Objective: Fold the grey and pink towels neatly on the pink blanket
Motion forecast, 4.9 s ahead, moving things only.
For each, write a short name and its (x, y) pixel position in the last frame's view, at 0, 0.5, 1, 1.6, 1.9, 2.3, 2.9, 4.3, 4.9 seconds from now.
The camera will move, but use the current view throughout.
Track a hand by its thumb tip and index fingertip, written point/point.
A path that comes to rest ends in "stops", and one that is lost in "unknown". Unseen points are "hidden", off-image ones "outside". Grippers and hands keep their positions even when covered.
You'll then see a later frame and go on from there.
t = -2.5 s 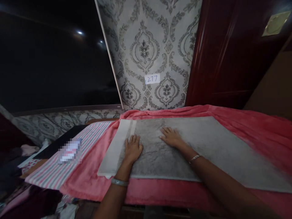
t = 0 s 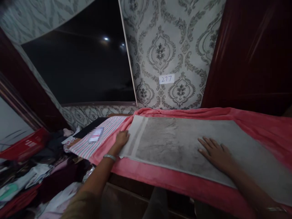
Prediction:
grey towel: (187, 145) (200, 146) (215, 148) (215, 146) (217, 147) (215, 149) (212, 148) (206, 147) (205, 146)
right hand: (199, 149)/(198, 140) (198, 148)/(197, 139) (197, 146)/(196, 138) (198, 146)/(196, 137) (201, 147)/(197, 139) (208, 144)/(202, 143) (205, 155)/(208, 160) (204, 155)/(208, 162) (202, 150)/(203, 152)

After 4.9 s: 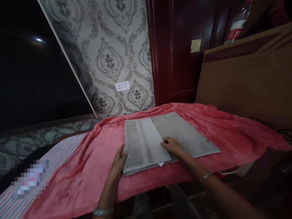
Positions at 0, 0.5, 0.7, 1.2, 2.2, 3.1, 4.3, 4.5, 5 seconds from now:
left hand: (129, 151)/(124, 144) (131, 153)/(123, 146) (131, 154)/(125, 146) (136, 132)/(132, 126) (140, 128)/(136, 124) (140, 128)/(137, 124) (144, 142)/(141, 135) stops
right hand: (162, 143)/(163, 145) (151, 125)/(153, 120) (151, 125)/(152, 120) (143, 125)/(143, 119) (144, 127)/(147, 122) (153, 121)/(151, 117) (155, 135)/(154, 129) (169, 137)/(168, 130) (202, 136)/(200, 131)

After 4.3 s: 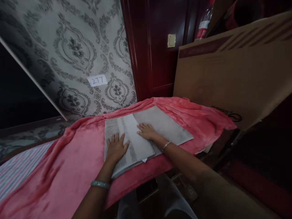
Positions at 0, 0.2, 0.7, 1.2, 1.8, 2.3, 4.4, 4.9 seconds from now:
grey towel: (141, 135) (141, 135) (142, 134) (143, 136) (141, 136) (126, 144) (132, 139) (132, 140)
left hand: (127, 142)/(123, 134) (127, 142)/(123, 134) (127, 142)/(123, 135) (127, 142)/(124, 135) (126, 144)/(126, 135) (111, 133)/(116, 131) (119, 128)/(118, 130) (117, 127)/(115, 125)
right hand: (138, 132)/(137, 126) (151, 132)/(150, 126) (179, 127)/(177, 123) (182, 129)/(181, 128) (176, 128)/(175, 128) (124, 141)/(119, 141) (129, 164)/(119, 158) (126, 167)/(117, 161)

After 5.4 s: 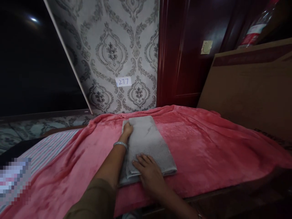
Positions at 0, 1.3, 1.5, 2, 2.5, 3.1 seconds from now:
left hand: (132, 128)/(133, 125) (133, 132)/(131, 125) (132, 137)/(132, 127) (144, 143)/(141, 132) (146, 148)/(143, 138) (120, 167)/(120, 157)
right hand: (139, 172)/(131, 163) (137, 173)/(130, 163) (136, 173)/(130, 162) (152, 156)/(151, 145) (150, 163)/(147, 152) (137, 184)/(133, 165)

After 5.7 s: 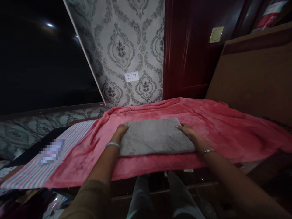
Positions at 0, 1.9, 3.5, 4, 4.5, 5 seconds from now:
grey towel: (154, 136) (152, 136) (154, 137) (154, 137) (151, 122) (150, 139)
right hand: (175, 127)/(173, 126) (181, 131)/(180, 129) (179, 131)/(178, 134) (178, 129)/(180, 133) (176, 114)/(177, 113) (182, 139)/(180, 139)

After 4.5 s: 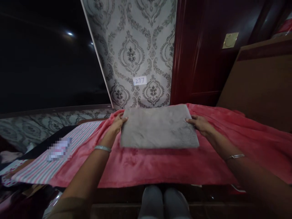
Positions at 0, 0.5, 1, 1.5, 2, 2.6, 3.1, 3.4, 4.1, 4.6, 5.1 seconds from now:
grey towel: (158, 127) (157, 145) (156, 146) (156, 146) (156, 146) (156, 146) (156, 146) (156, 146) (156, 146) (156, 146) (153, 145)
left hand: (127, 115)/(124, 109) (119, 151)/(125, 148) (144, 147)/(143, 136) (143, 152)/(144, 141) (132, 159)/(136, 153) (149, 164)/(151, 154) (147, 166)/(150, 158) (146, 166)/(148, 156) (146, 166)/(148, 156) (142, 162)/(144, 154) (119, 150)/(117, 144)
right hand: (185, 120)/(186, 119) (191, 147)/(189, 148) (159, 144)/(156, 135) (160, 149)/(156, 141) (168, 158)/(161, 152) (157, 159)/(152, 152) (161, 162)/(155, 157) (155, 157)/(150, 156) (154, 157)/(152, 160) (170, 146)/(168, 138) (195, 140)/(194, 142)

